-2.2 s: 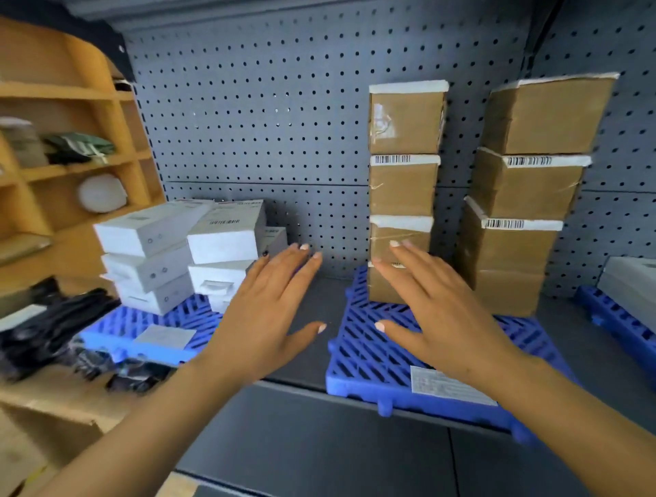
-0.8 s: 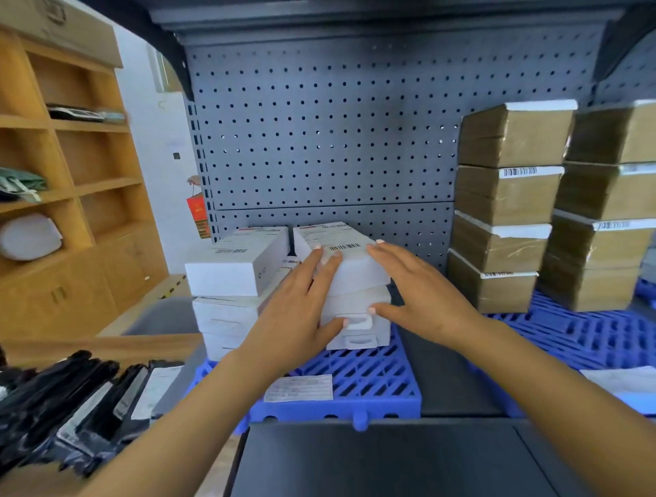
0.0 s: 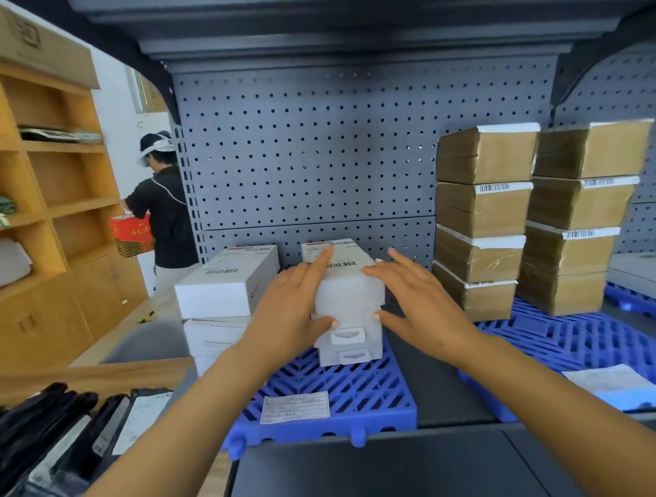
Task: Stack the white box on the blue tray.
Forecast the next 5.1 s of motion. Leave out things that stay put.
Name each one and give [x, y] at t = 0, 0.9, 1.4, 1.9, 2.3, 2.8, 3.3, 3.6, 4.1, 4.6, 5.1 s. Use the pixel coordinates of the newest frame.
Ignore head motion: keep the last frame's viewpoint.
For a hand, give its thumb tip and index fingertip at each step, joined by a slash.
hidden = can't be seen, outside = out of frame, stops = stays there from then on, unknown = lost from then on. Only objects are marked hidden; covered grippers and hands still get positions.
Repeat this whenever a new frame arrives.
white box with barcode label: [341, 275] [358, 273] [353, 273] [350, 272] [348, 276] [348, 271] [348, 266] stops
left hand: [338, 319]/[331, 249] [333, 298]/[327, 274] [337, 281]/[323, 255] [338, 297]/[331, 266] [340, 325]/[321, 262] [334, 334]/[321, 259] [332, 326]/[321, 253] [331, 325]/[321, 251] [327, 325]/[320, 252] [333, 325]/[322, 253] [336, 326]/[326, 253]
right hand: [371, 309]/[363, 262] [376, 311]/[369, 257] [390, 318]/[385, 255] [380, 313]/[373, 259] [373, 315]/[365, 263] [374, 316]/[372, 255] [372, 310]/[371, 251] [371, 314]/[369, 252] [370, 322]/[372, 254] [372, 322]/[375, 252] [377, 322]/[375, 252]

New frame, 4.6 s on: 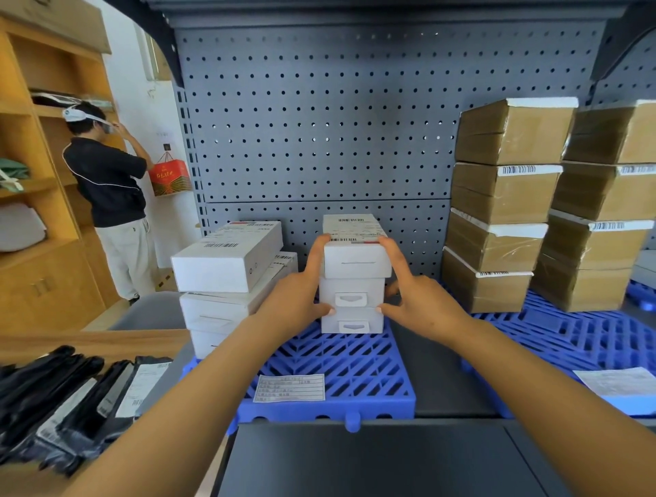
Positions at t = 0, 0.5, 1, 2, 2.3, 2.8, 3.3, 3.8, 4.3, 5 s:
left hand: [334, 307]/[327, 232] [337, 308]/[331, 232] [338, 306]/[332, 232] [332, 263]/[328, 231] [337, 280]/[329, 232] [346, 277]/[332, 231] [348, 274]/[329, 229] [342, 272]/[327, 232] [345, 273]/[327, 231] [298, 284]/[283, 221]
right hand: [375, 307]/[383, 234] [380, 307]/[383, 234] [380, 304]/[387, 232] [383, 298]/[387, 230] [386, 296]/[392, 232] [395, 290]/[383, 226] [381, 296]/[386, 231] [374, 299]/[379, 232] [374, 299]/[372, 234] [348, 283]/[338, 225]

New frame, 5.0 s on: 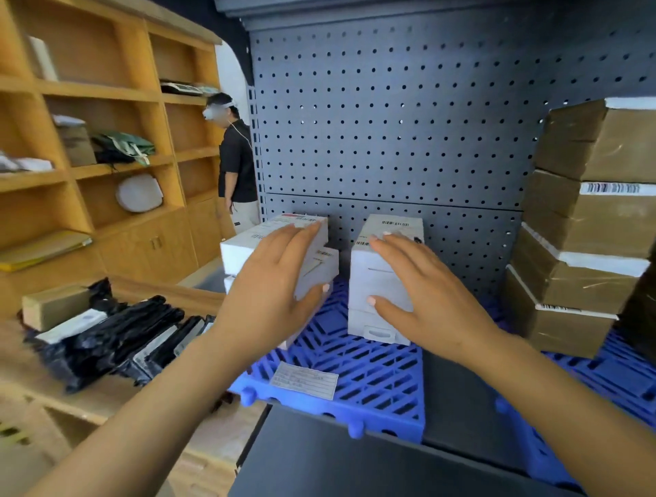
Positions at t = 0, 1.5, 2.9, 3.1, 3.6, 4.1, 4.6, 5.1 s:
white box with barcode label and hang tab: [269, 240] [286, 250] [287, 249] [287, 250] [282, 251] [305, 245] [313, 242] [316, 244]
white box with hang tab: [318, 268] [318, 268] [318, 268] [318, 268] [302, 297] [315, 289] [320, 286] [320, 286]
plain white box: [290, 339] [290, 339] [290, 339] [290, 339] [286, 324] [300, 316] [306, 312] [306, 312]
left hand: [320, 287]/[313, 225] [251, 284]/[260, 244] [256, 270]/[270, 235] [256, 262]/[263, 230] [251, 313]/[228, 242] [266, 301]/[255, 244] [272, 297]/[269, 249] [272, 289]/[278, 257]
right hand: [368, 294]/[367, 234] [282, 291]/[288, 239] [275, 292]/[288, 232] [277, 298]/[285, 241] [278, 301]/[288, 232] [287, 302]/[320, 246] [300, 297]/[312, 278] [307, 294]/[315, 283]

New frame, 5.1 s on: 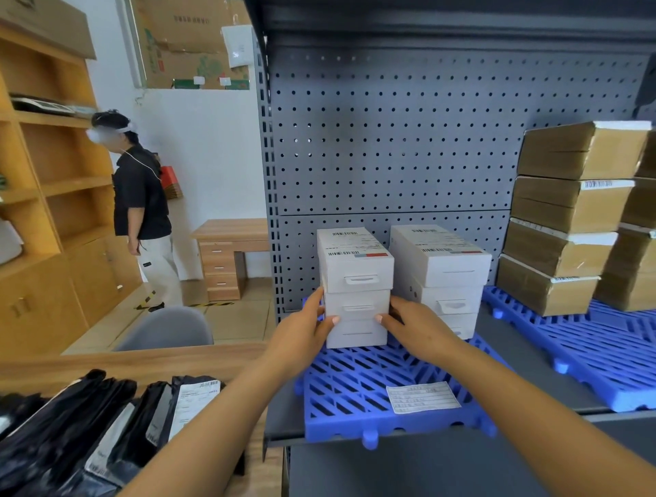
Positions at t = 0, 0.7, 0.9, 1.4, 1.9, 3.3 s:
left hand: [337, 315]/[327, 280] [338, 314]/[334, 308] [337, 316]/[334, 313] [335, 317]/[337, 313] [342, 317]/[329, 299] [331, 282]/[328, 245]
right hand: [375, 311]/[370, 299] [375, 311]/[380, 319] [375, 310]/[379, 319] [377, 316]/[370, 311] [376, 318]/[372, 302] [378, 282]/[372, 249]

